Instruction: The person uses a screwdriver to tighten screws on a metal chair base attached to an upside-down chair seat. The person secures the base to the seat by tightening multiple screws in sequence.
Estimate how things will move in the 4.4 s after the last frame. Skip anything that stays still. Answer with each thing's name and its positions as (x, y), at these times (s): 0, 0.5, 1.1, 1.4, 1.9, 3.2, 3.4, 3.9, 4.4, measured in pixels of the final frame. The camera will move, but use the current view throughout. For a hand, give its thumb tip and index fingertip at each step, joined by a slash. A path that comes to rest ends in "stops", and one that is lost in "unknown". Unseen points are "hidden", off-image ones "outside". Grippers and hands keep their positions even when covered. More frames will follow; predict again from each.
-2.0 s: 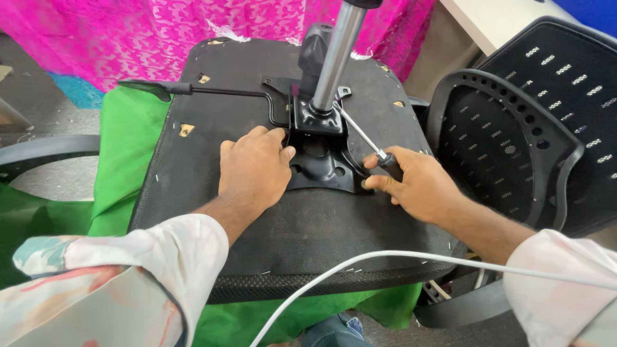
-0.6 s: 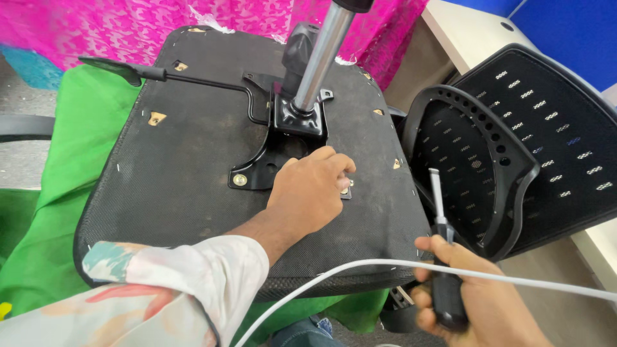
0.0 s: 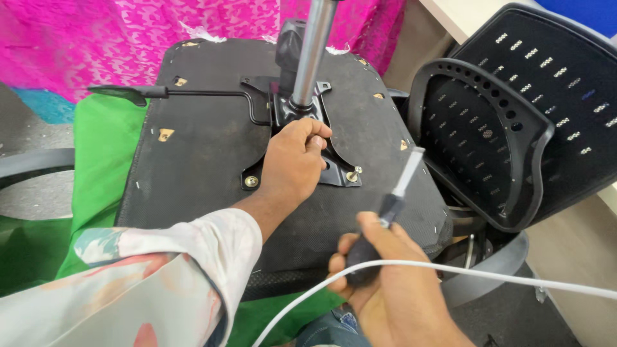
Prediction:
black-handled screwdriver: (386, 214) (356, 229) (389, 226) (404, 201) (400, 200) (421, 244) (363, 259) (331, 236) (380, 235)
left hand: (319, 138)/(328, 136) (329, 147)/(336, 143) (330, 168)/(351, 151) (336, 170)/(350, 159) (351, 181)/(351, 161) (350, 180)/(348, 174) (345, 178)/(348, 176) (347, 171)/(354, 169) (346, 179)/(350, 162)
right hand: (364, 214)/(359, 226) (342, 231)/(349, 247) (386, 259)/(393, 257) (422, 234)/(423, 226) (409, 227)/(419, 230) (414, 271)/(423, 282) (345, 280)/(344, 285) (307, 232)/(308, 256) (366, 244)/(373, 258)

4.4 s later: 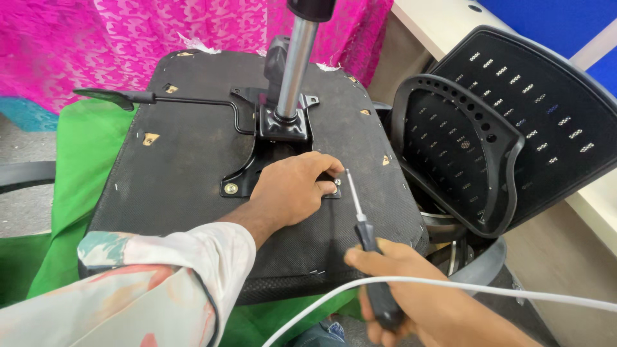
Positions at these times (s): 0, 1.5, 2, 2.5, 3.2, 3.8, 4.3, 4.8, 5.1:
black-handled screwdriver: (367, 243) (400, 141) (376, 119) (373, 124) (374, 120) (385, 120) (377, 109) (381, 117) (388, 124)
left hand: (334, 187)/(338, 171) (340, 186)/(333, 182) (330, 186)/(333, 186) (324, 189)/(337, 184) (332, 175)/(337, 171) (339, 175)/(341, 173) (342, 167)/(341, 169) (342, 172)/(340, 169) (348, 193)/(330, 169)
right hand: (354, 252)/(361, 266) (434, 152)/(401, 123) (377, 88)/(388, 81) (384, 112)/(385, 91) (374, 104)/(384, 87) (397, 121)/(389, 102) (393, 116)/(362, 95) (401, 110)/(390, 91) (419, 125)/(398, 106)

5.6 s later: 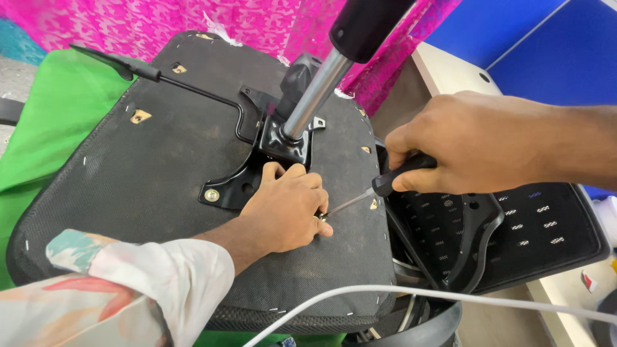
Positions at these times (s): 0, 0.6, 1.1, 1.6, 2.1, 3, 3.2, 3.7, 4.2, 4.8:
left hand: (330, 237)/(316, 217) (324, 224)/(319, 214) (321, 227)/(315, 216) (317, 224)/(316, 216) (306, 224)/(315, 214) (302, 213)/(321, 209) (307, 214)/(318, 209) (324, 244)/(315, 212) (322, 236)/(314, 220) (320, 225)/(317, 215)
right hand: (398, 190)/(400, 174) (398, 181)/(407, 170) (397, 179)/(405, 170) (397, 192)/(392, 161) (404, 212)/(383, 176) (414, 175)/(429, 170) (413, 193)/(402, 162) (412, 188)/(427, 168) (401, 178)/(417, 176) (395, 167)/(409, 156)

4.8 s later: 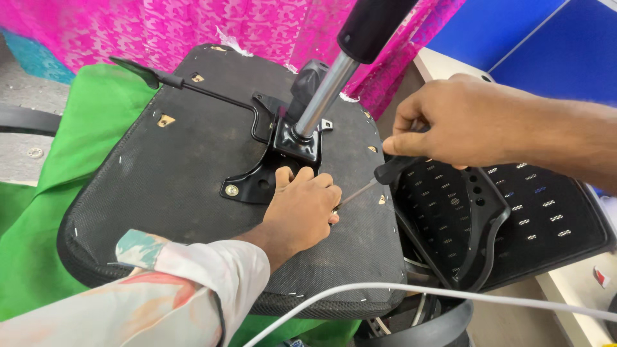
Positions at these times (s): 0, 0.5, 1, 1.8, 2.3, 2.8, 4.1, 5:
left hand: (333, 218)/(330, 209) (331, 215)/(328, 207) (340, 218)/(329, 203) (355, 212)/(328, 208) (349, 207)/(326, 203) (350, 205)/(330, 201) (329, 226)/(328, 207) (320, 222)/(328, 203)
right hand: (401, 157)/(413, 147) (398, 155)/(414, 148) (405, 163)/(407, 151) (401, 166)/(414, 164) (410, 164)/(412, 151) (401, 170)/(405, 149) (383, 142)/(420, 146) (398, 162)/(409, 141)

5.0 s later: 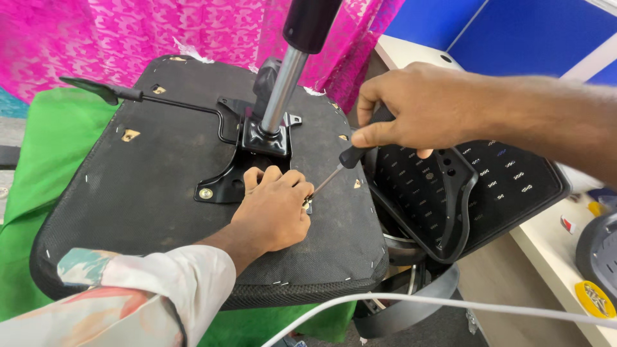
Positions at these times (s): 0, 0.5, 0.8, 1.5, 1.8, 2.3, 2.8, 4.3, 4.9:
black-handled screwdriver: (353, 154) (355, 161) (362, 155) (355, 158) (359, 157) (369, 171) (358, 160) (356, 153) (357, 151)
left hand: (301, 215)/(307, 195) (304, 209)/(307, 200) (297, 207)/(308, 197) (330, 272)/(304, 197) (311, 303)/(304, 189) (304, 301)/(311, 182) (306, 287)/(307, 168) (315, 214)/(311, 197) (314, 203)/(320, 182)
right hand: (364, 146)/(373, 124) (363, 141)/(386, 142) (389, 156)/(376, 130) (368, 158)/(364, 137) (374, 150)/(375, 137) (387, 163)/(395, 149) (365, 134)/(379, 133) (375, 153)/(360, 128) (366, 148)/(356, 119)

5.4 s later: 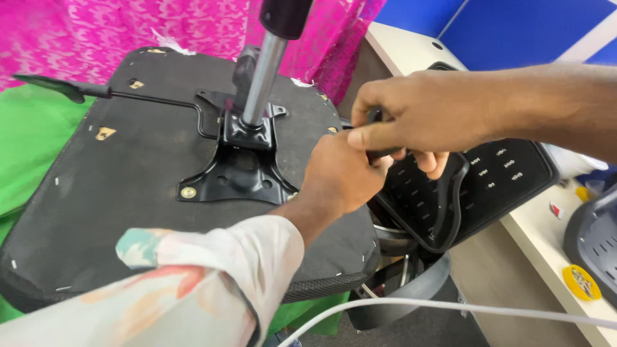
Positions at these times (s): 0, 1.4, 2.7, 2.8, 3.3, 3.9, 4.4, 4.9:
black-handled screwdriver: (374, 145) (349, 169) (358, 155) (358, 156) (357, 154) (365, 161) (375, 182) (359, 160)
silver screw with washer: hidden (296, 196) (300, 195) (297, 197) (296, 198) (298, 201) (302, 210) (298, 202)
left hand: (389, 159)/(386, 147) (407, 171)/(379, 131) (197, 165)/(197, 155) (213, 171)/(208, 157) (223, 182)/(218, 154) (222, 183)/(217, 159) (227, 182)/(221, 161) (219, 179)/(215, 156)
right hand: (355, 136)/(361, 117) (370, 148)/(362, 131) (393, 158)/(365, 143) (380, 161)/(365, 146) (397, 159)/(360, 148) (384, 154)/(383, 148) (397, 169)/(378, 157) (394, 154)/(374, 147)

